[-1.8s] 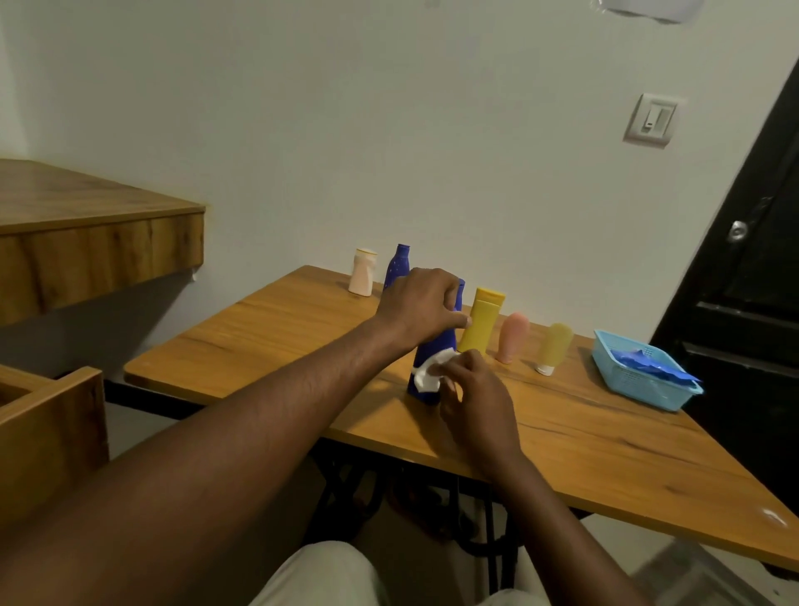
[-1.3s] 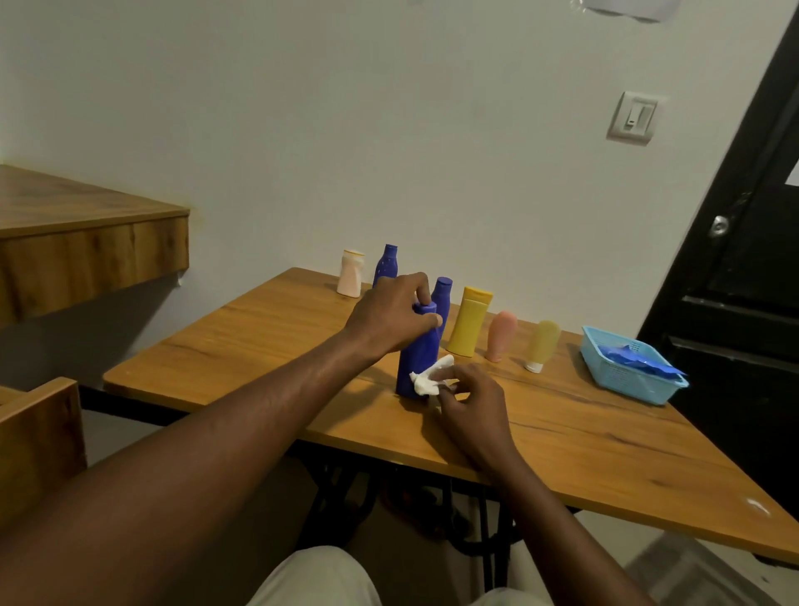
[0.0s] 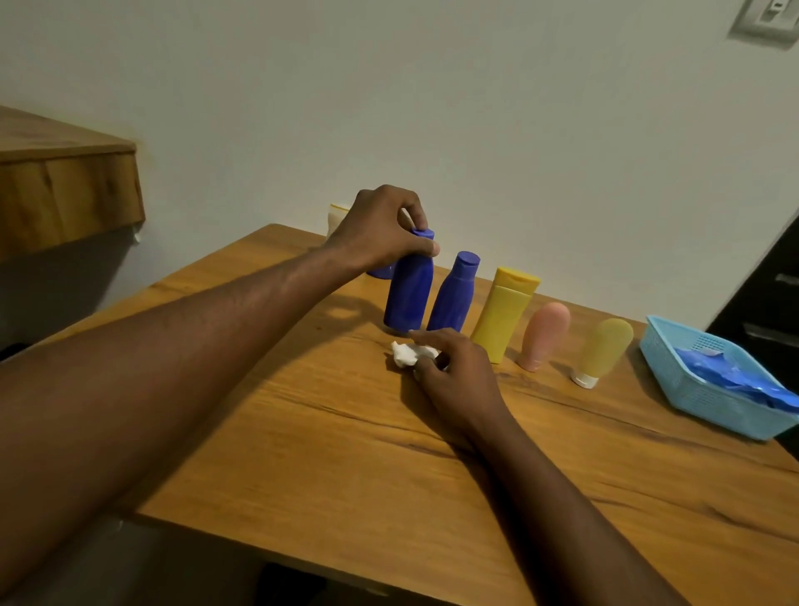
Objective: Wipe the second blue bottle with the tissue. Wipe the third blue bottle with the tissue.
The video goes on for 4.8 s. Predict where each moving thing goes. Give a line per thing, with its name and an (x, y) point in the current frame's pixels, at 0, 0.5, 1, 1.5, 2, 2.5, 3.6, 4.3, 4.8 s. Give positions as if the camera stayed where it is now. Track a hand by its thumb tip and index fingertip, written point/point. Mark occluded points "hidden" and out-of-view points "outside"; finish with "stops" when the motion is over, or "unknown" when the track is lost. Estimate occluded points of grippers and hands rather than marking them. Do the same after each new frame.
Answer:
blue plastic bottle: (383, 252) (383, 252) (383, 252) (383, 252) (383, 252) (383, 252) (383, 252) (383, 252) (377, 230)
crumpled white tissue: (411, 355) (410, 355) (408, 360) (408, 361) (408, 361) (408, 362) (386, 254) (432, 178) (438, 140)
left hand: (437, 248)/(420, 230) (436, 252)/(418, 232) (441, 259)/(418, 229) (434, 260)/(421, 232) (437, 260)/(418, 232) (391, 249)/(378, 230) (345, 184)/(317, 237) (397, 188)/(392, 172) (394, 204)/(389, 197)
right hand: (420, 355)/(407, 334) (422, 353)/(409, 334) (418, 355)/(405, 349) (421, 356)/(406, 351) (420, 355)/(405, 351) (419, 353)/(407, 354) (380, 271)/(378, 259) (450, 184)/(436, 173) (455, 148)/(447, 133)

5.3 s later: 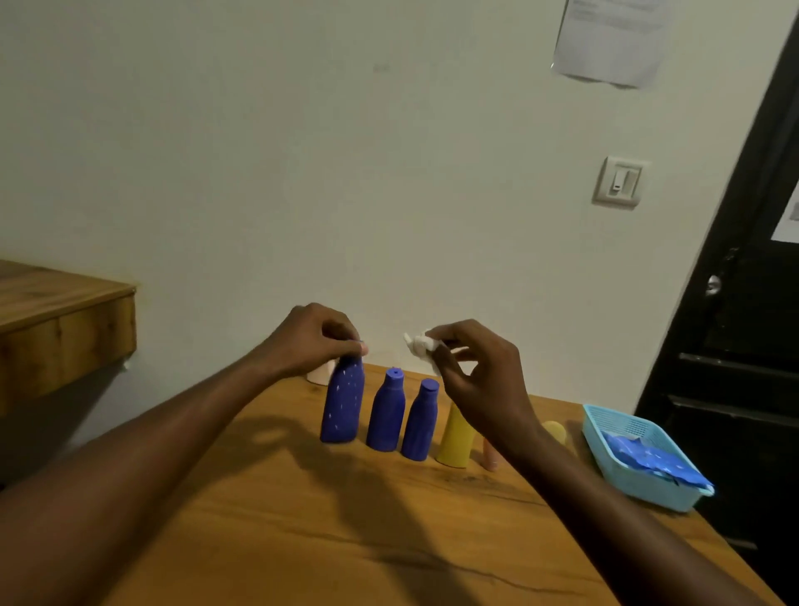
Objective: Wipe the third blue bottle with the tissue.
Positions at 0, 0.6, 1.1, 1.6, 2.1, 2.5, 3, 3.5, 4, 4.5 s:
blue plastic bottle: (343, 396) (428, 494) (425, 496) (424, 485) (423, 477) (424, 481) (427, 482) (428, 484) (429, 487) (430, 490)
crumpled white tissue: (422, 346) (447, 468) (422, 497) (441, 463) (401, 524) (429, 463) (411, 537) (405, 538) (446, 452) (445, 520)
left hand: (363, 349)/(361, 345) (445, 438)/(447, 435) (449, 441)/(448, 440) (443, 428)/(440, 428) (443, 426)/(438, 425) (441, 423)/(436, 423) (445, 427)/(439, 424) (447, 429)/(442, 424) (450, 429)/(447, 432) (453, 441)/(452, 438)
right hand: (433, 352)/(430, 341) (453, 482)/(449, 466) (426, 537)/(420, 502) (448, 495)/(440, 469) (397, 562)/(384, 525) (440, 509)/(428, 471) (400, 554)/(392, 531) (398, 562)/(387, 531) (449, 480)/(442, 458) (444, 536)/(442, 529)

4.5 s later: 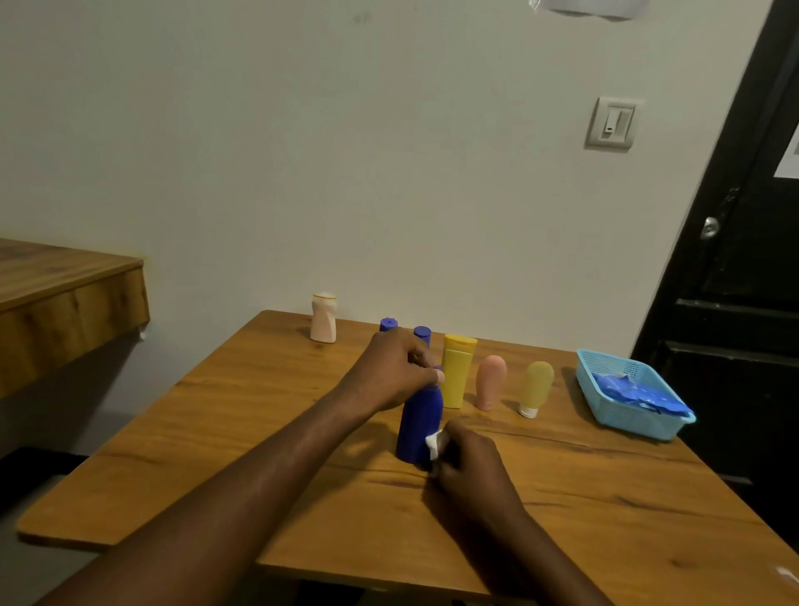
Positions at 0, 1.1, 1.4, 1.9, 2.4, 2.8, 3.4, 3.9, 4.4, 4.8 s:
blue plastic bottle: (419, 420) (416, 419) (420, 423) (417, 425) (418, 422) (416, 423) (407, 418) stops
crumpled white tissue: (434, 446) (436, 440) (443, 386) (431, 416) (420, 456) (435, 412) (424, 403) (412, 432) (417, 411) (420, 402)
left hand: (439, 374)/(438, 373) (424, 375)/(433, 366) (435, 376)/(436, 371) (431, 377)/(437, 368) (429, 378)/(435, 371) (427, 377)/(430, 369) (411, 373)/(416, 365) (393, 375)/(401, 363) (397, 374)/(406, 365) (406, 374)/(413, 364)
right hand: (434, 460)/(432, 453) (439, 442)/(424, 439) (448, 390)/(437, 386) (432, 418)/(435, 417) (421, 457)/(418, 454) (434, 418)/(424, 407) (425, 408)/(423, 383) (406, 450)/(410, 411) (400, 418)/(416, 393) (368, 424)/(420, 385)

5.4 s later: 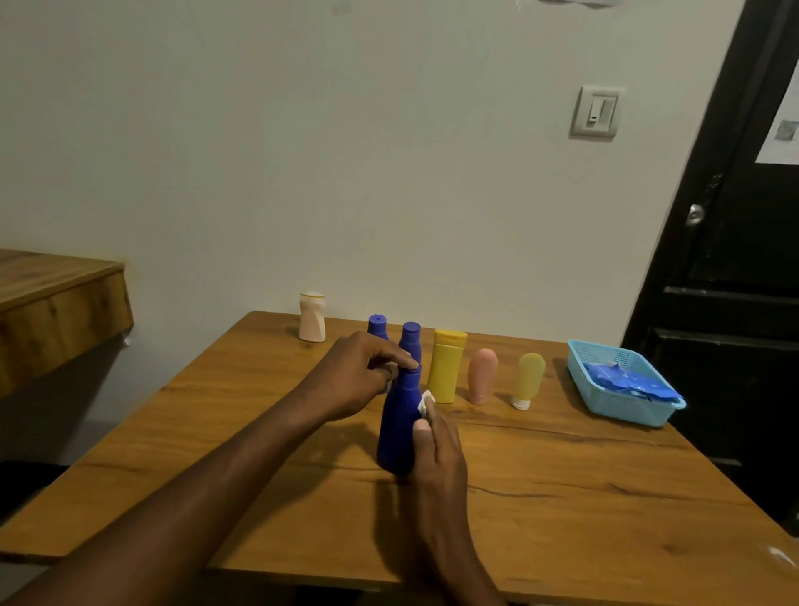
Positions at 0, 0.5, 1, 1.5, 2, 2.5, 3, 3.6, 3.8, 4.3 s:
blue plastic bottle: (399, 422) (395, 424) (390, 423) (395, 427) (396, 421) (375, 418) (329, 366) (335, 347) stops
crumpled white tissue: (426, 404) (419, 393) (412, 382) (398, 464) (414, 391) (403, 454) (359, 412) (350, 403) stops
left hand: (394, 369)/(415, 359) (412, 377)/(413, 370) (407, 381)/(406, 372) (409, 382)/(410, 375) (412, 384)/(407, 374) (396, 377)/(379, 366) (346, 333)/(326, 326) (349, 314)/(331, 309) (352, 316)/(334, 311) (358, 311)/(323, 302)
right hand: (420, 418)/(421, 389) (402, 414)/(398, 391) (394, 397)/(407, 365) (412, 420)/(381, 443) (363, 428)/(414, 376) (391, 460)/(386, 442) (345, 415)/(347, 389) (338, 403)/(339, 393) stops

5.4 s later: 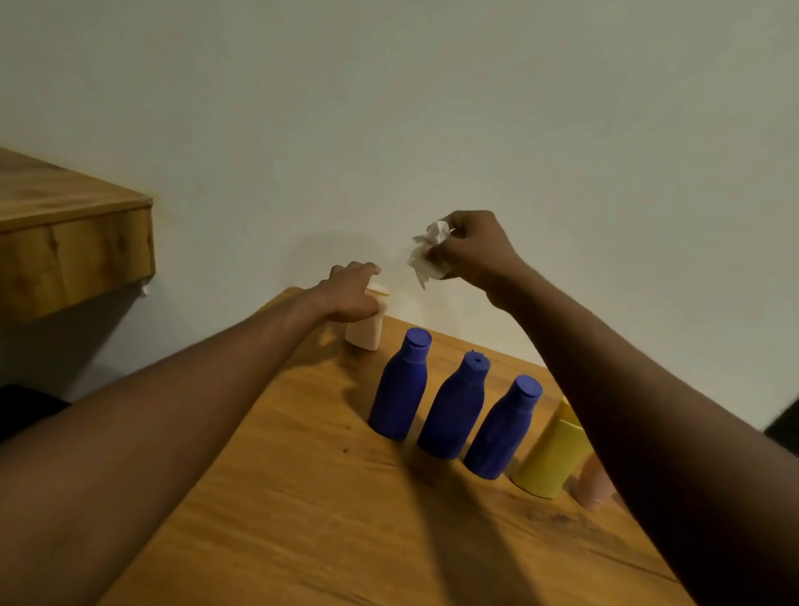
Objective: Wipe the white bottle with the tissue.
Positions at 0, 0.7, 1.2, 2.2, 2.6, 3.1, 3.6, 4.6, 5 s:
small white bottle: (367, 319) (327, 334) (434, 549) outside outside outside outside outside outside
crumpled white tissue: (429, 252) (443, 292) (491, 488) outside outside outside outside outside outside
left hand: (377, 304)/(378, 269) (347, 327)/(336, 287) (476, 538)/(454, 442) outside/(556, 594) outside outside outside/(549, 605) outside/(521, 566) outside/(544, 554)
right hand: (435, 256)/(431, 244) (454, 279)/(440, 275) (504, 500)/(475, 463) outside/(598, 602) outside outside outside outside outside

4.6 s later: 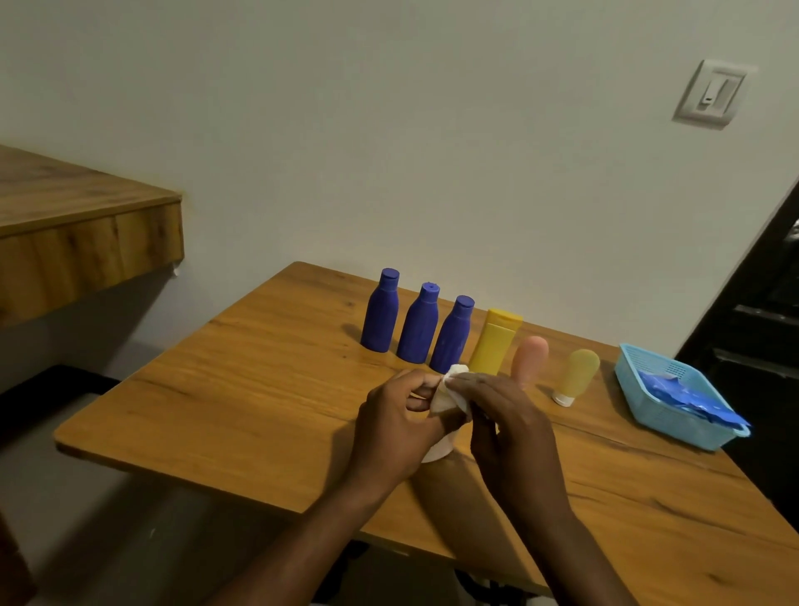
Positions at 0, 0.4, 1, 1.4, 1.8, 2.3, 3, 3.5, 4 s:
crumpled white tissue: (451, 392) (459, 433) (468, 425) (473, 408) (443, 462) (456, 447) (469, 432) (453, 454) (450, 457)
left hand: (463, 409)/(445, 377) (470, 413)/(451, 360) (461, 397)/(450, 368) (461, 397)/(451, 369) (461, 398)/(450, 371) (463, 399)/(451, 365) (442, 390)/(435, 347) (463, 401)/(439, 358) (466, 403)/(442, 359)
right hand: (468, 416)/(452, 382) (473, 423)/(466, 396) (467, 415)/(470, 397) (483, 402)/(480, 388) (447, 441)/(444, 442) (465, 431)/(447, 415) (481, 426)/(483, 397) (466, 439)/(456, 412) (462, 441)/(447, 423)

